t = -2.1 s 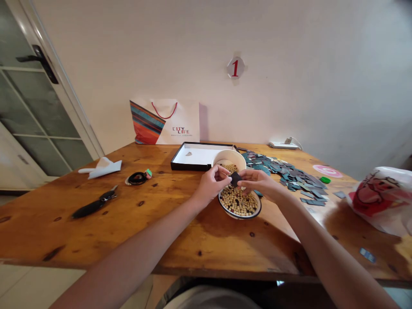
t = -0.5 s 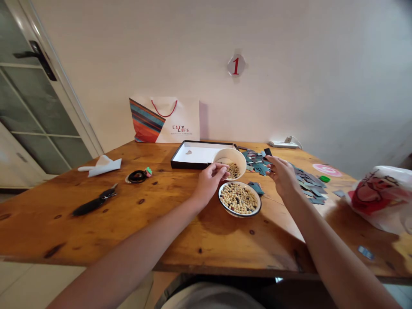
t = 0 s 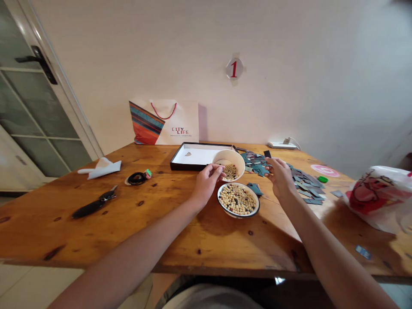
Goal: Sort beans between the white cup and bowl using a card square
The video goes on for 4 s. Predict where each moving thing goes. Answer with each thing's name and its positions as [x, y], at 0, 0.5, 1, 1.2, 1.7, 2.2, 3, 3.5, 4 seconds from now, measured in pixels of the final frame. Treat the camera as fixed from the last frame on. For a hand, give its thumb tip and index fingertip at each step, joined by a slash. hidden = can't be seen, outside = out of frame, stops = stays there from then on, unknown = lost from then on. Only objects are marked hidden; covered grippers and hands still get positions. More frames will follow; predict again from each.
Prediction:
small dark card square: [267, 154] [267, 154] [232, 175] [225, 170] [220, 168] [221, 171] [207, 154] [211, 174] [212, 173]
left hand: [222, 167]/[226, 169] [225, 169]/[228, 170] [231, 173]/[229, 176] [225, 169]/[225, 171] [218, 166]/[223, 165] [219, 166]/[223, 165] [204, 153]/[205, 151] [206, 172]/[209, 171] [210, 175]/[211, 171]
right hand: [266, 158]/[268, 161] [265, 158]/[268, 161] [238, 178]/[240, 179] [238, 174]/[237, 174] [234, 182]/[231, 180] [240, 175]/[235, 174] [227, 170]/[226, 172] [220, 166]/[221, 169] [225, 165]/[226, 165]

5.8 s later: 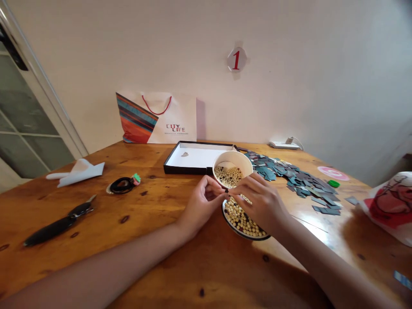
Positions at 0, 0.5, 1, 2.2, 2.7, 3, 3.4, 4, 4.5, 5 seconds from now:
small dark card square: [227, 195] [230, 191] [229, 188] [229, 189] [230, 188] stops
left hand: [229, 194]/[220, 190] [226, 193]/[216, 193] [228, 191]/[230, 188] [230, 190]/[234, 184] [230, 189]/[234, 185] stops
right hand: [235, 195]/[231, 197] [242, 190]/[240, 195] [239, 189]/[236, 191] [237, 188]/[237, 192] [237, 185]/[237, 190] [237, 185]/[238, 190] [238, 184]/[238, 188] [237, 185]/[237, 190] [237, 185]/[239, 189] [241, 181]/[242, 186]

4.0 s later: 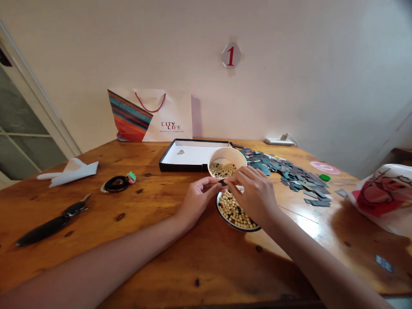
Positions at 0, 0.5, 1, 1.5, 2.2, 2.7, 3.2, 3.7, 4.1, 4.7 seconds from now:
right hand: [229, 180]/[230, 185] [230, 180]/[232, 185] [234, 176]/[234, 181] [233, 178]/[234, 182] [229, 182]/[226, 183] [233, 180]/[232, 183] [232, 183]/[229, 185] [231, 183]/[229, 185] [228, 183]/[227, 185] [254, 172]/[254, 174]

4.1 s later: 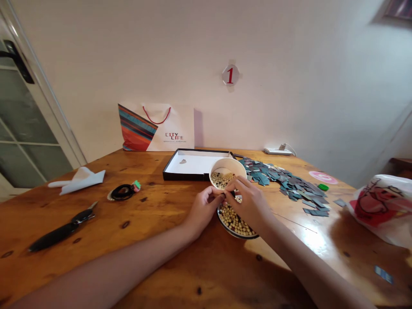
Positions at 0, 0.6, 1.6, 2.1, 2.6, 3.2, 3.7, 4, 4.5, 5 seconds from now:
small dark card square: [223, 195] [226, 191] [224, 193] [219, 186] stops
left hand: [227, 194]/[227, 197] [223, 193]/[222, 194] [221, 194]/[221, 193] [217, 189]/[217, 189] [218, 188]/[218, 188] [218, 187]/[216, 187] [217, 187]/[215, 187] [217, 187]/[214, 188] stops
right hand: [229, 191]/[228, 194] [253, 181]/[253, 184] [223, 177]/[222, 180] [223, 178]/[225, 182] [221, 187]/[221, 189] [220, 185]/[221, 186] [219, 186]/[223, 185] stops

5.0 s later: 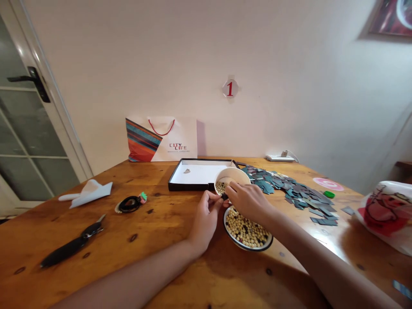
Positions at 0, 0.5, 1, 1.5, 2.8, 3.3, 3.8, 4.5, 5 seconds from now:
left hand: [223, 199]/[221, 201] [224, 199]/[221, 201] [226, 199]/[226, 195] [223, 198]/[223, 195] [223, 198]/[223, 195] [223, 199]/[223, 199] [224, 198]/[223, 197] [225, 199]/[225, 194] [225, 199]/[227, 194]

